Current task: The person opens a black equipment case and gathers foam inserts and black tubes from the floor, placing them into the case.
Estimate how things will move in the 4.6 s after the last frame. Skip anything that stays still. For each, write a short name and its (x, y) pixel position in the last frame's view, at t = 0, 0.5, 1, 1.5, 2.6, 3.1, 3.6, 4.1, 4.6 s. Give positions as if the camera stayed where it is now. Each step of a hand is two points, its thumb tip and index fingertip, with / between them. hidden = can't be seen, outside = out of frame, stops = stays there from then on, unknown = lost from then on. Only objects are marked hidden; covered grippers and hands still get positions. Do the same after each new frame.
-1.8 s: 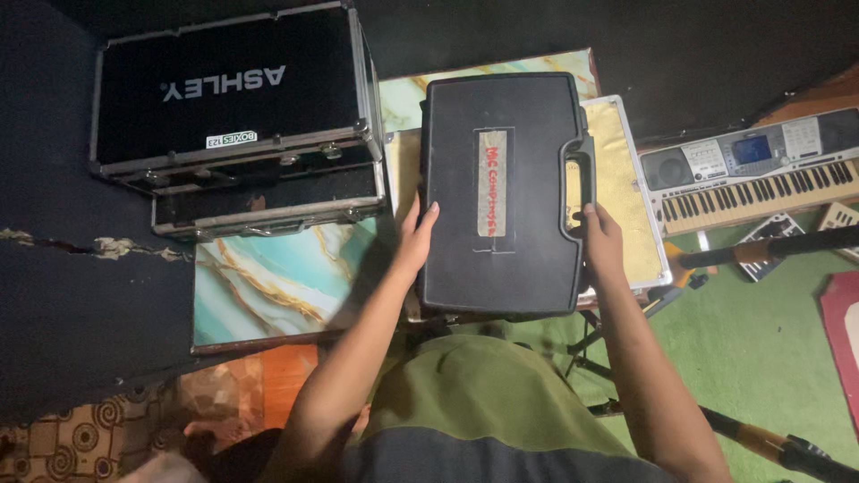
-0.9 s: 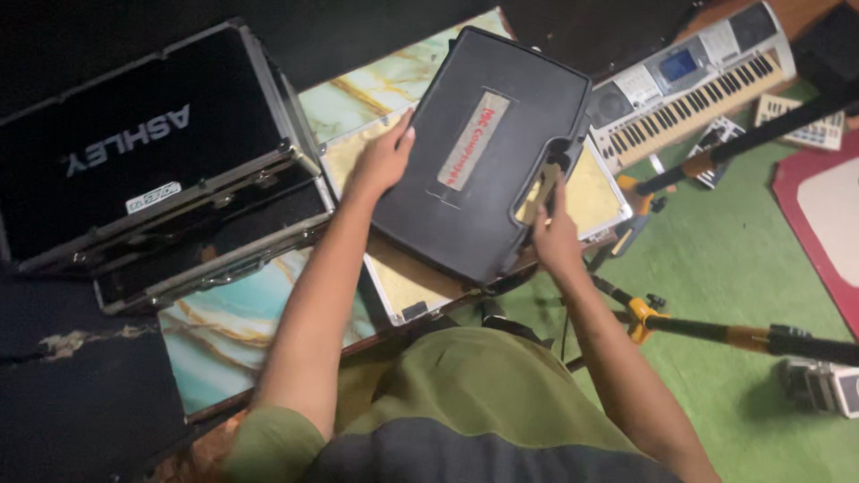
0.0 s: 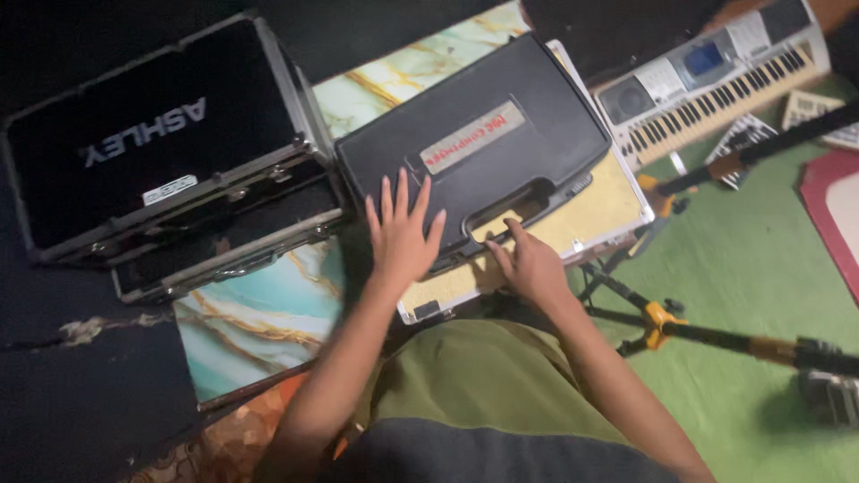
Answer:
black plastic equipment case: (474, 154) (447, 203) (468, 224) (478, 229) (422, 226) (412, 204) (412, 194) (410, 197) (416, 208)
left hand: (441, 217)/(425, 179) (388, 289)/(344, 277) (395, 306)/(358, 291) (398, 316)/(360, 302) (218, 170)/(184, 157) (239, 124)/(161, 94) (252, 99)/(179, 73) (270, 99)/(205, 64) (283, 106)/(212, 72)
right hand: (493, 247)/(509, 221) (552, 210)/(569, 182) (578, 224)/(592, 190) (604, 232)/(609, 202) (544, 58)/(548, 11) (506, 13)/outside (468, 11)/outside (455, 28)/outside (456, 39)/outside

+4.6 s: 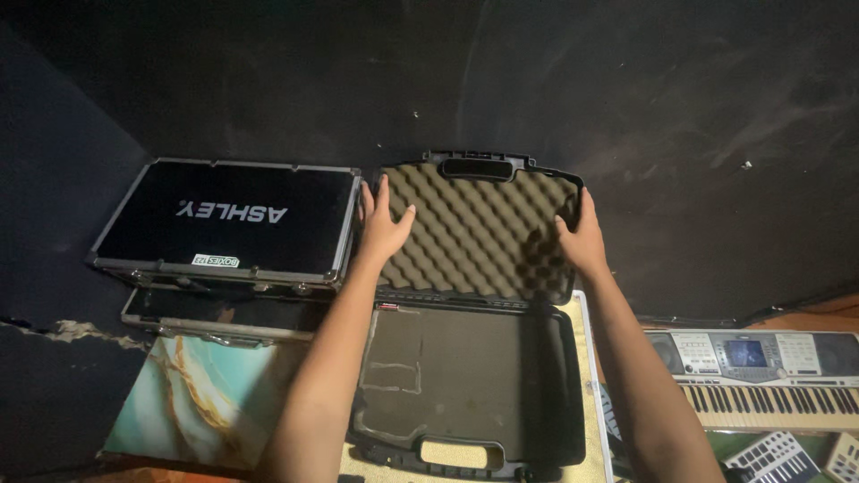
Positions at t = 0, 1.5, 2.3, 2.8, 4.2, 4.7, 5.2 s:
black plastic equipment case: (470, 325) (499, 415) stops
left hand: (414, 209)/(383, 172) (428, 458)/(425, 434) (430, 455)/(431, 435) (443, 444)/(439, 411) (433, 389)/(428, 360) (438, 430)/(442, 410) outside
right hand: (558, 218)/(588, 187) (563, 481)/(568, 452) (571, 481)/(574, 460) (579, 473)/(590, 453) outside outside outside

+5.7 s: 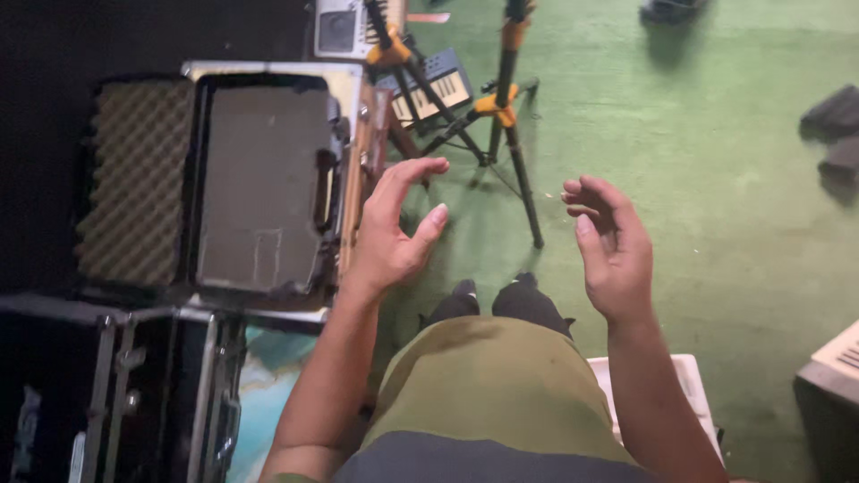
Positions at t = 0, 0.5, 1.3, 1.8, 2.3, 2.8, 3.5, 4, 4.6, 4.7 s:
left hand: (442, 215)/(437, 167) (554, 204)/(574, 143) (712, 142)/(737, 95) (757, 45)/(786, 3) outside outside outside outside outside outside
right hand: (583, 221)/(587, 181) (728, 254)/(753, 216) outside outside outside outside outside outside outside outside

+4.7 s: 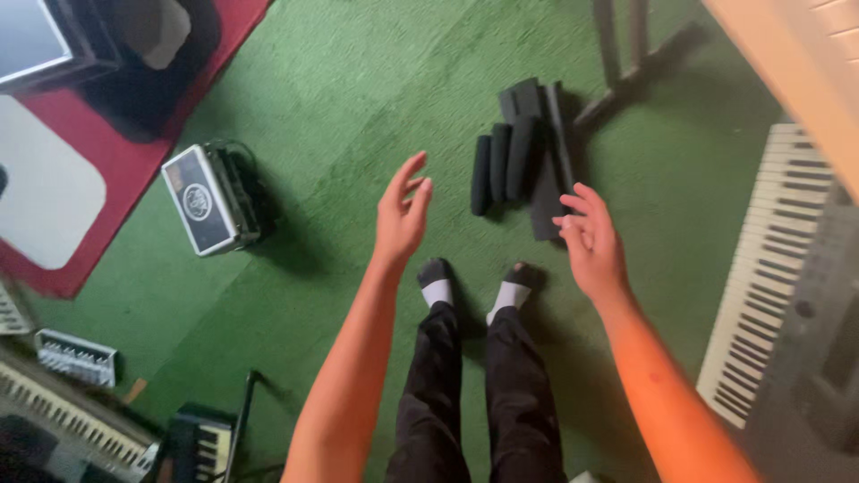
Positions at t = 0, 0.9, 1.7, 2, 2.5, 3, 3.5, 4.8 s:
bunch of three black foam tubes: (501, 164) (505, 137) (487, 177) (490, 222) (519, 281) (505, 329) (429, 354) outside
left hand: (429, 183)/(421, 153) (498, 148)/(484, 148) (479, 174)/(466, 180) (475, 221)/(454, 216) (480, 314)/(464, 277) (497, 434)/(428, 328) outside/(344, 408) outside
right hand: (568, 221)/(579, 187) (511, 147)/(530, 139) (489, 180)/(489, 188) (497, 231)/(498, 218) (538, 309)/(551, 250) (529, 340)/(579, 266) (500, 327)/(524, 281) outside

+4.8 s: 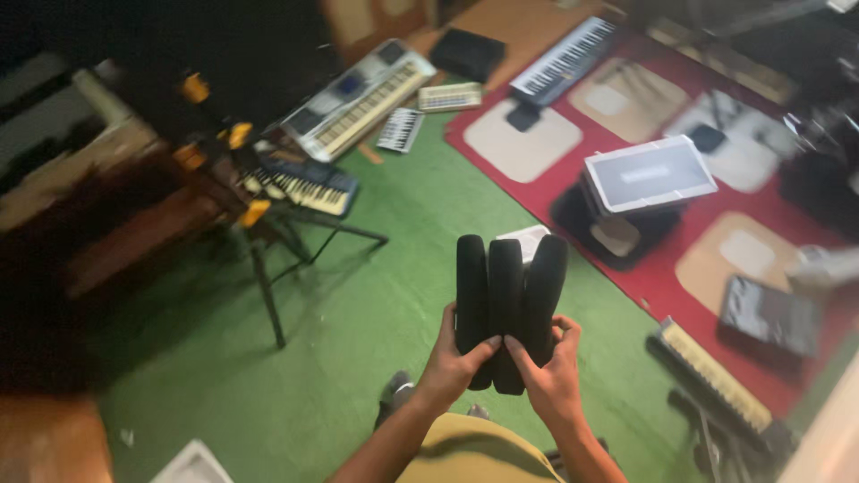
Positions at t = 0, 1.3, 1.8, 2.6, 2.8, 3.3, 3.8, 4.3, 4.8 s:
bunch of three black foam tubes: (506, 311) outside outside outside outside outside outside outside outside
left hand: (496, 336)/(477, 302) outside outside outside outside outside outside outside outside
right hand: (511, 338)/(546, 317) outside outside outside outside outside outside outside outside

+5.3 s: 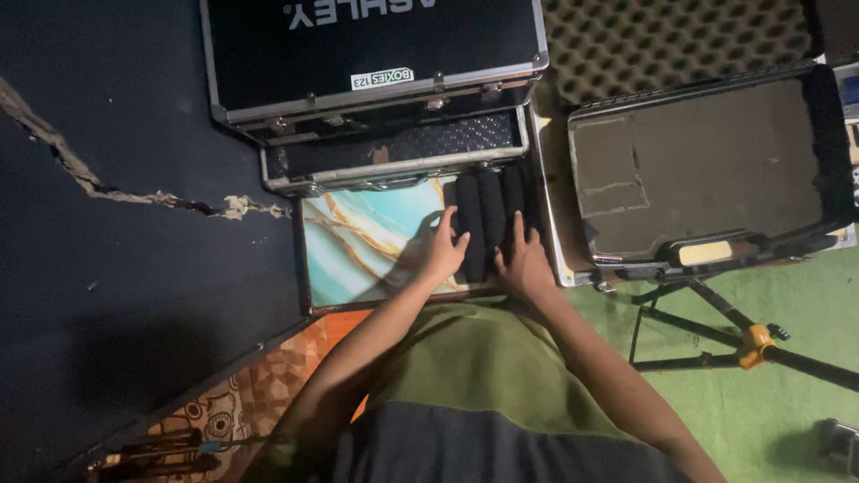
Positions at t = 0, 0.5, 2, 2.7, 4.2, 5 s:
left hand: (468, 235)/(453, 207) (484, 223)/(466, 176) outside/(827, 436) outside outside outside
right hand: (498, 252)/(526, 210) (552, 239)/(580, 186) outside outside outside outside

